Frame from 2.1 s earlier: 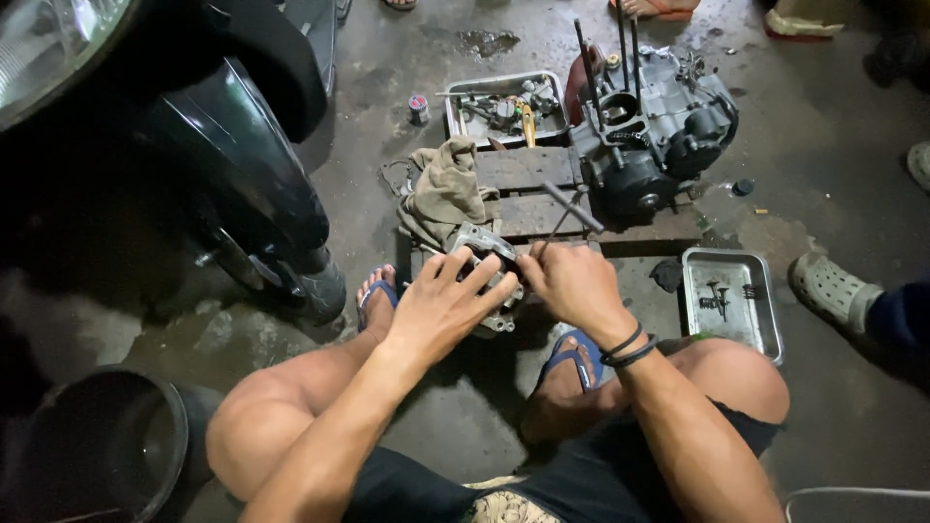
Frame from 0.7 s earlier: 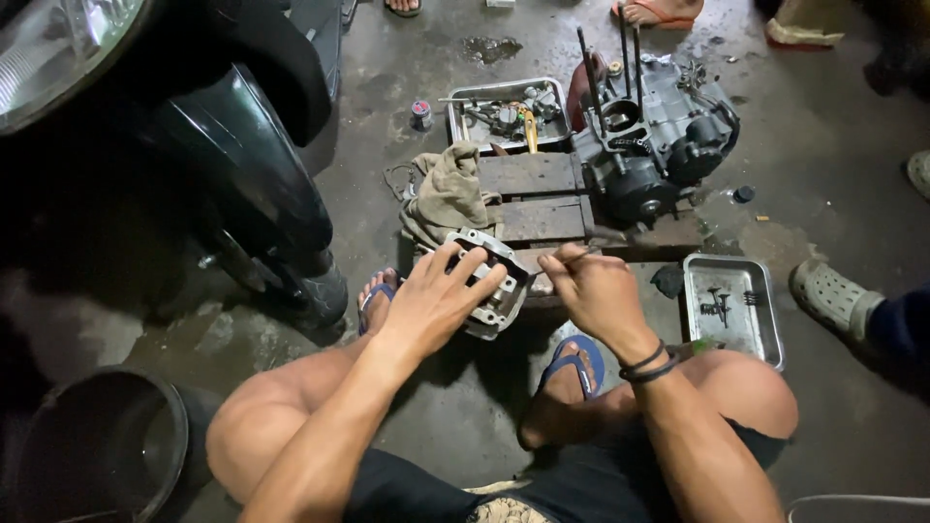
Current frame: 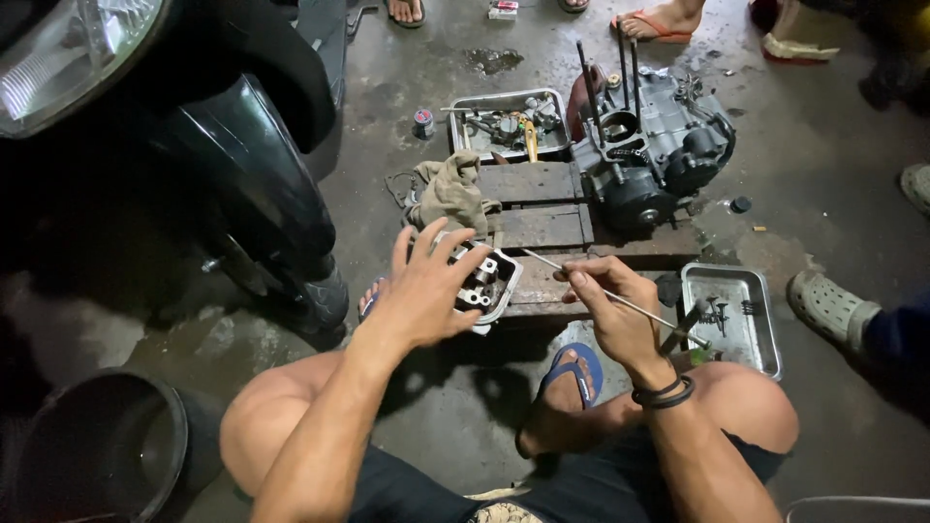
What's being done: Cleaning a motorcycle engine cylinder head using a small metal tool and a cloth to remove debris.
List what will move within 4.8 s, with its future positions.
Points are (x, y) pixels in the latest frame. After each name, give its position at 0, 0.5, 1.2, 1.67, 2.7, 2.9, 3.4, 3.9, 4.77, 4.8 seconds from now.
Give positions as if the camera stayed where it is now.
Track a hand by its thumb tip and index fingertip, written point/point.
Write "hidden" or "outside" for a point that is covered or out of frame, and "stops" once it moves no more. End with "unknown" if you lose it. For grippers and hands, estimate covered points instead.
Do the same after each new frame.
silver engine cylinder head: (477, 283) (471, 283) (471, 283) (471, 283) (471, 283) (471, 283) (471, 281) (498, 275) (479, 252) (479, 254)
metal T-handle tool: (622, 302) (671, 287) (628, 205) (527, 181) (588, 176) (617, 181) (627, 198) (626, 199) (607, 317) (607, 316)
beige cloth rag: (452, 195) (452, 195) (457, 193) (456, 183) (476, 193) (478, 181) (458, 189) stops
left hand: (474, 319)/(486, 252) (486, 242)/(479, 241) (431, 202)/(436, 169) (454, 193)/(463, 173) (483, 175)/(481, 151) (472, 187)/(467, 124) (449, 297)/(459, 224) (502, 309)/(492, 241) (484, 273)/(479, 236) (474, 278)/(479, 236)
right hand: (572, 271)/(563, 263) (648, 260)/(628, 256) (578, 194)/(579, 190) (472, 183)/(479, 190) (541, 158)/(541, 158) (555, 163)/(567, 193) (563, 179)/(556, 193) (564, 181)/(548, 197) (567, 283)/(560, 278) (570, 285)/(568, 281)

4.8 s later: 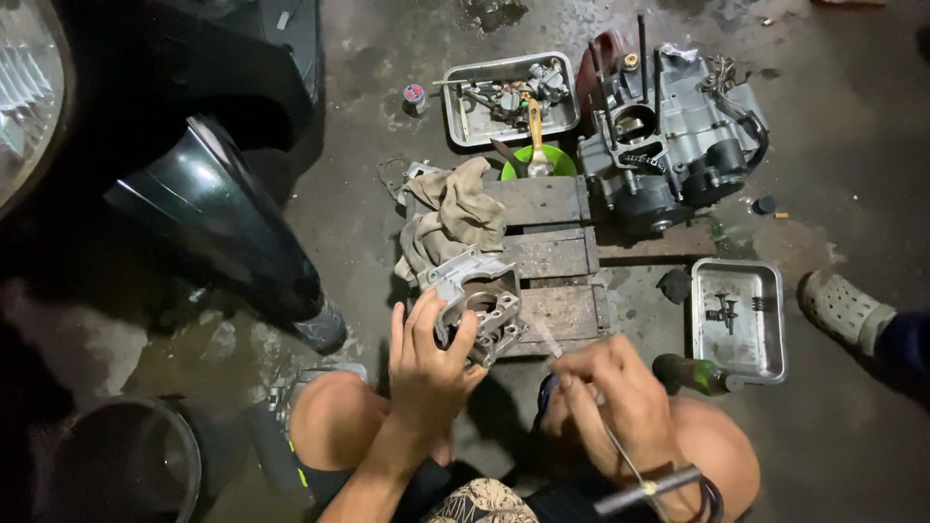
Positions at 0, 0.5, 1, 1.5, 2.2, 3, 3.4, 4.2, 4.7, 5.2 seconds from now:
silver engine cylinder head: (474, 302) (452, 306) (470, 312) (465, 317) (465, 318) (471, 310) (469, 310) (463, 308) (454, 310) (480, 329)
metal T-handle tool: (606, 421) (579, 395) (620, 368) (549, 395) (529, 392) (555, 384) (556, 379) (614, 349) (649, 347) (639, 353)
left hand: (466, 353)/(470, 318) (485, 357)/(429, 314) (499, 365)/(454, 329) (475, 352)/(455, 338) (472, 354)/(452, 341) (484, 351)/(458, 321) (486, 347)/(458, 320) (498, 357)/(448, 313) (436, 338)/(404, 315) (425, 335)/(432, 332)
right hand: (568, 379)/(566, 372) (537, 379)/(549, 367) (586, 359)/(584, 349) (509, 372)/(518, 362) (497, 365)/(500, 357) (513, 357)/(514, 356) (516, 350)/(524, 356) (577, 331)/(572, 332) (625, 325)/(611, 325) (618, 334)/(602, 330)

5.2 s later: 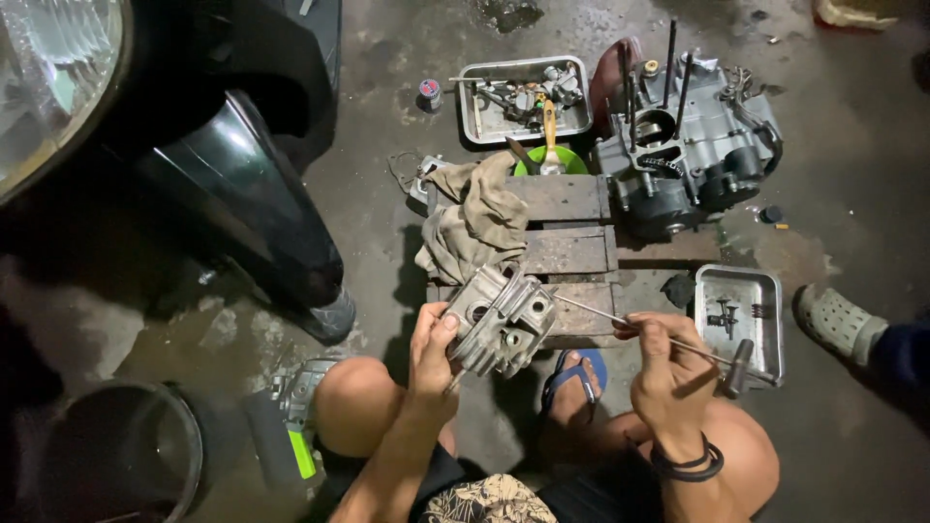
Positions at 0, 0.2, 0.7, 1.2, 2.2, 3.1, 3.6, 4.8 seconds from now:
silver engine cylinder head: (498, 320) (496, 324) (504, 333) (489, 318) (559, 317) (762, 293) (730, 284) (701, 277)
metal T-handle tool: (671, 341) (652, 342) (690, 352) (685, 355) (629, 308) (778, 278) (732, 263) (752, 262)
left hand: (451, 320)/(457, 318) (454, 327)/(450, 318) (449, 331)/(466, 314) (429, 313)/(461, 295) (518, 329)/(511, 309) (609, 297)/(599, 280) (579, 291)/(569, 269) (570, 288)/(562, 268)
right hand: (651, 322)/(633, 319) (629, 324)/(611, 323) (679, 332)/(654, 327) (665, 333)/(652, 321) (606, 325)/(624, 254) (708, 297)/(782, 243) (668, 289)/(731, 234) (687, 271)/(749, 220)

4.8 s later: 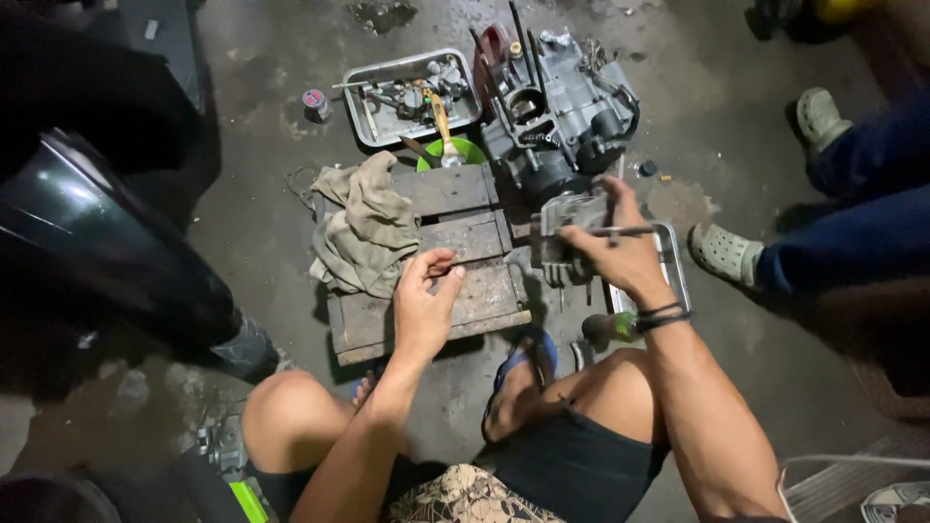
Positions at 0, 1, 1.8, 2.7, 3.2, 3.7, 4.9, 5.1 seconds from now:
silver engine cylinder head: (577, 237) (515, 266) (465, 251) (468, 294) (468, 288) stops
metal T-handle tool: (615, 215) (579, 228) (590, 228) (530, 276) (535, 280) (536, 280) (587, 233) (575, 240)
left hand: (462, 272)/(453, 254) (547, 362)/(494, 273) (502, 319)/(410, 226) (479, 357)/(442, 266) (466, 351)/(447, 261) (461, 341)/(443, 262) (457, 328)/(436, 267) (460, 331)/(436, 263)
right hand: (561, 234)/(607, 177) (578, 256)/(553, 182) (569, 225)/(562, 188) (486, 269)/(493, 248) (496, 273)/(505, 252) (491, 286)/(499, 245) (573, 234)/(576, 229) (589, 224)/(582, 243)

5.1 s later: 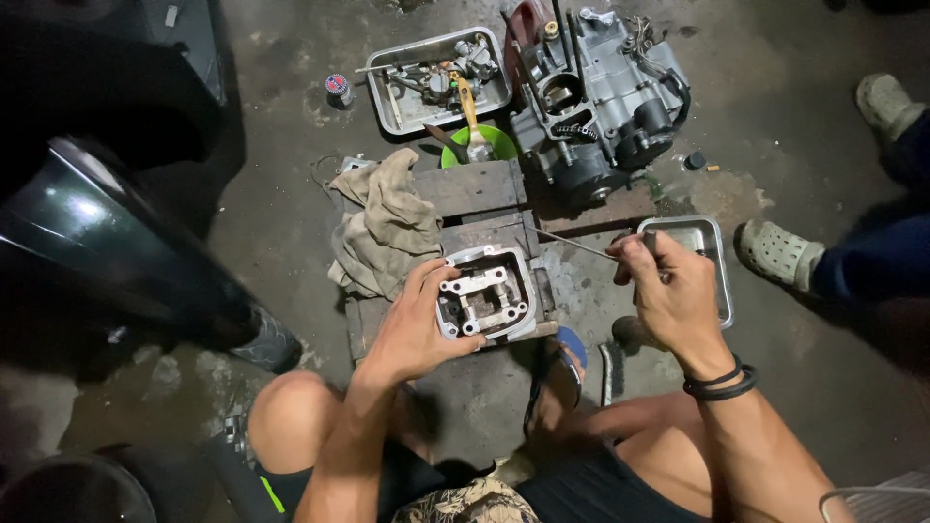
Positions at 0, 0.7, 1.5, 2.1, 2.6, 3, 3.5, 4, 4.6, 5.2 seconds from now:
silver engine cylinder head: (487, 296) (478, 298) (478, 298) (483, 298) (482, 297) (482, 295) (485, 286) (479, 266) (483, 290) (476, 303)
metal T-handle tool: (610, 256) (636, 213) (598, 347) (629, 307) (609, 299) (605, 297) (638, 293) (644, 293) (632, 297) (580, 342)
left hand: (480, 347)/(457, 274) (414, 272)/(414, 279) (422, 282)/(419, 264) (445, 292)/(440, 269) (469, 304)/(448, 268) (498, 353)/(447, 256) (489, 324)/(452, 255) (481, 271)/(431, 207) (491, 325)/(445, 244) (507, 350)/(503, 294)
right hand: (627, 239)/(618, 259) (617, 250)/(621, 222) (602, 362)/(583, 340) (669, 308)/(631, 296) (642, 293)/(604, 290) (643, 291)/(603, 287) (713, 291)/(659, 275) (723, 306)/(662, 280) (690, 303)/(641, 275) (627, 342)/(575, 327)

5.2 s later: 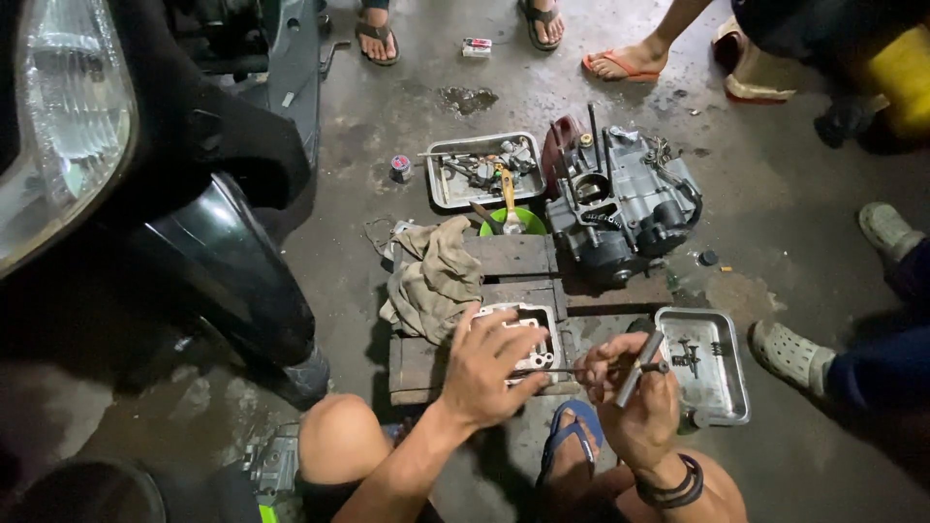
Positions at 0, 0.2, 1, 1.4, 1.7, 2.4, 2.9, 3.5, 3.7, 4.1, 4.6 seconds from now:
metal T-handle tool: (610, 369) (613, 371) (644, 366) (641, 365) (649, 367) (660, 373) (636, 387) (638, 352) (652, 342) (625, 366) (593, 360)
left hand: (545, 379)/(543, 334) (552, 377)/(554, 367) (536, 369)/(539, 361) (531, 375)/(532, 371) (530, 370)/(530, 367) (529, 365)/(522, 365) (530, 365)/(508, 324) (506, 328)/(506, 310) (494, 318)/(494, 300) (487, 308)/(487, 287) (512, 388)/(505, 317)
right hand: (650, 370)/(606, 358) (649, 374)/(603, 360) (608, 361)/(581, 361) (563, 367)/(559, 358) (576, 366)/(559, 363) (597, 357)/(581, 353) (571, 364)/(556, 355) (572, 337)/(554, 332) (585, 317)/(573, 311) (559, 342)/(558, 339) (543, 357)/(548, 352)

